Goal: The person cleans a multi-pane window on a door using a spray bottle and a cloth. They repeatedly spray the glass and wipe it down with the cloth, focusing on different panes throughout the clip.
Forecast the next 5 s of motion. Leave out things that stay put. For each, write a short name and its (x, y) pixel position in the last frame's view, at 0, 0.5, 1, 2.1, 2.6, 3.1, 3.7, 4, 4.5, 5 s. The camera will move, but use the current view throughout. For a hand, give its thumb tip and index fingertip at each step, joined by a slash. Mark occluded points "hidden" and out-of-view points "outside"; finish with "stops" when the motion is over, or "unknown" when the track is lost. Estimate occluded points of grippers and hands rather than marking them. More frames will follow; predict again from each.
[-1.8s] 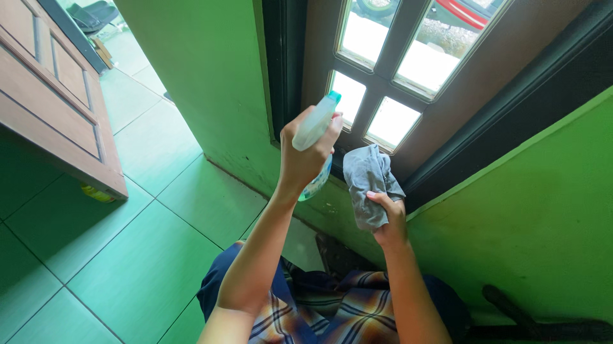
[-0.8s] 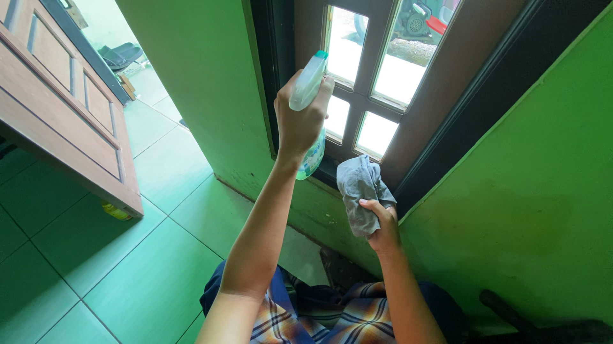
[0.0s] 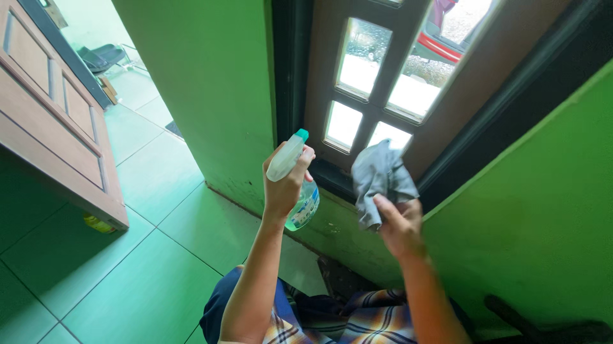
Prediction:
clear spray bottle with teal nozzle: (298, 183) (291, 175) (290, 175) (293, 178) (292, 180) (293, 180) (290, 182) (290, 185) (262, 185) (207, 194)
gray cleaning cloth: (382, 182) (399, 26) (355, 45) (370, 21) (369, 40) (388, 29) (386, 32) (386, 42) (302, 105) (244, 136)
left hand: (310, 151)/(313, 154) (309, 146)/(311, 149) (311, 150)/(312, 154) (313, 153)/(314, 156) (312, 155)/(314, 157) (314, 156)/(315, 158) (311, 157)/(313, 159) (311, 158)/(311, 161) (276, 158)/(279, 157) (208, 161)/(213, 158)
right hand: (378, 199)/(376, 178) (366, 60)/(369, 26) (354, 81)/(345, 58) (353, 40)/(348, 26) (356, 69)/(360, 56) (359, 50)/(361, 41) (354, 54)/(357, 41) (353, 68)/(356, 55) (297, 107)/(306, 93) (238, 135)/(244, 120)

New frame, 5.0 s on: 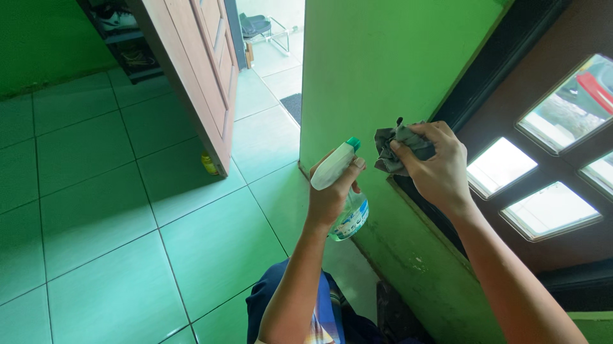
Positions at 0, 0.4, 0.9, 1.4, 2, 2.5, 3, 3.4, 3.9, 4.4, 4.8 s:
clear spray bottle with teal nozzle: (343, 192) (354, 194) (372, 194) (399, 205) (433, 221) (435, 223) (436, 223) (438, 225) (438, 225) (434, 222) (494, 220)
gray cleaning cloth: (400, 149) (413, 155) (434, 164) outside outside outside (606, 169) outside outside (504, 275) (523, 314)
left hand: (360, 162)/(362, 160) (369, 164)/(374, 164) (389, 168)/(393, 157) (424, 181)/(426, 180) (473, 204)/(467, 209) (474, 205)/(468, 209) (475, 207)/(471, 210) (478, 208)/(472, 213) (479, 211)/(474, 213) (466, 201)/(461, 200) (516, 219)/(484, 174)
right hand: (395, 146)/(406, 133) (415, 153)/(412, 141) (448, 155)/(434, 151) outside (597, 114)/(611, 103) (576, 105)/(592, 91) (547, 147)/(567, 135) (561, 112)/(582, 92) (546, 129)/(559, 102) (525, 267)/(519, 251) (552, 319)/(547, 302)

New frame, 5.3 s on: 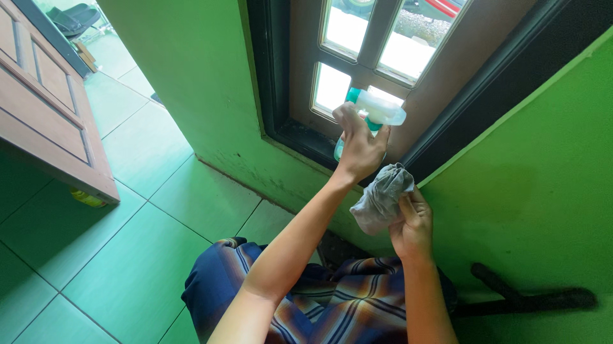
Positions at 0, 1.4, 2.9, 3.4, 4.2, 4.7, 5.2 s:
clear spray bottle with teal nozzle: (364, 128) (342, 118) stops
gray cleaning cloth: (382, 198) (299, 157) (300, 146) (268, 133) (283, 157) (285, 147) (282, 130)
left hand: (389, 125)/(362, 108) (294, 171)/(293, 155) (276, 148)/(270, 133) (256, 138)/(265, 154) (269, 143)/(283, 139) (289, 152)/(276, 139) (286, 151)/(277, 126)
right hand: (402, 193)/(395, 180) (312, 142)/(306, 144) (309, 148)/(300, 151) (294, 148)/(289, 143) (308, 137)/(291, 140) (305, 137)/(291, 137) (306, 135)/(287, 132)

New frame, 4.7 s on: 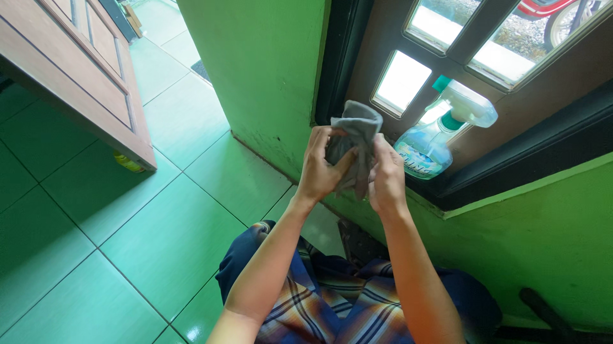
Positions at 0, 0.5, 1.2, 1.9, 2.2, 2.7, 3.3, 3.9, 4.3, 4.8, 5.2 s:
gray cleaning cloth: (354, 145) (355, 127) outside (439, 3) outside (424, 32) outside outside outside (428, 27) (445, 12)
left hand: (357, 151)/(344, 135) (358, 151)/(350, 121) (435, 42)/outside (419, 43)/(444, 8) (429, 33)/(439, 1) (401, 51)/(424, 29) (442, 31)/outside (448, 5)/outside (436, 12)/outside (415, 38)/(438, 20) (429, 37)/(454, 7)
right hand: (380, 137)/(362, 135) (382, 135)/(357, 129) (504, 108)/(502, 96) (515, 72)/(545, 44) (445, 151)/(467, 144) (417, 156)/(453, 139) (404, 155)/(447, 134) stops

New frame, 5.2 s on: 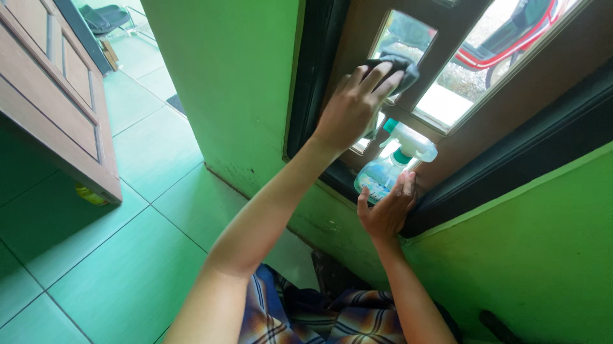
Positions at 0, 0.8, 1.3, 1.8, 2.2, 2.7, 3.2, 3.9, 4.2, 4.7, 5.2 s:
gray cleaning cloth: (393, 76) (389, 89) (395, 77) (410, 52) (411, 49) (391, 73) (397, 81) (407, 61) (389, 90) (393, 89) (397, 86)
left hand: (381, 94)/(399, 73) (383, 94)/(394, 82) (383, 100)/(391, 83) (404, 55)/(406, 32) (398, 83)/(400, 71) (370, 102)/(398, 73) (371, 109)/(397, 85) (384, 92)/(403, 67) (374, 110)/(391, 88) (372, 108)/(395, 79) (379, 112)/(401, 72)

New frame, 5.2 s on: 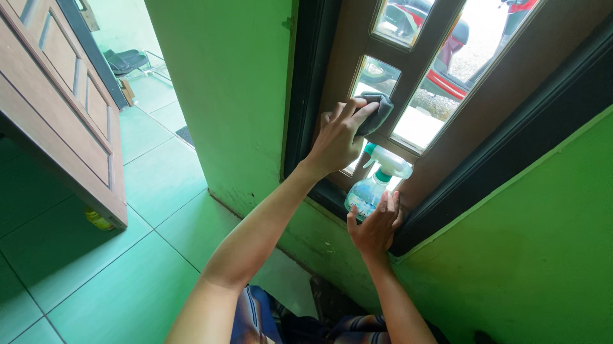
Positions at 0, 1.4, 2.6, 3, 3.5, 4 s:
gray cleaning cloth: (373, 113) (375, 103) (372, 98) (358, 118) (369, 94) (375, 84)
left hand: (359, 134)/(376, 101) (361, 123)/(379, 97) (361, 121)/(375, 92) (350, 132)/(369, 113) (357, 117)/(377, 94) (362, 110)/(381, 85)

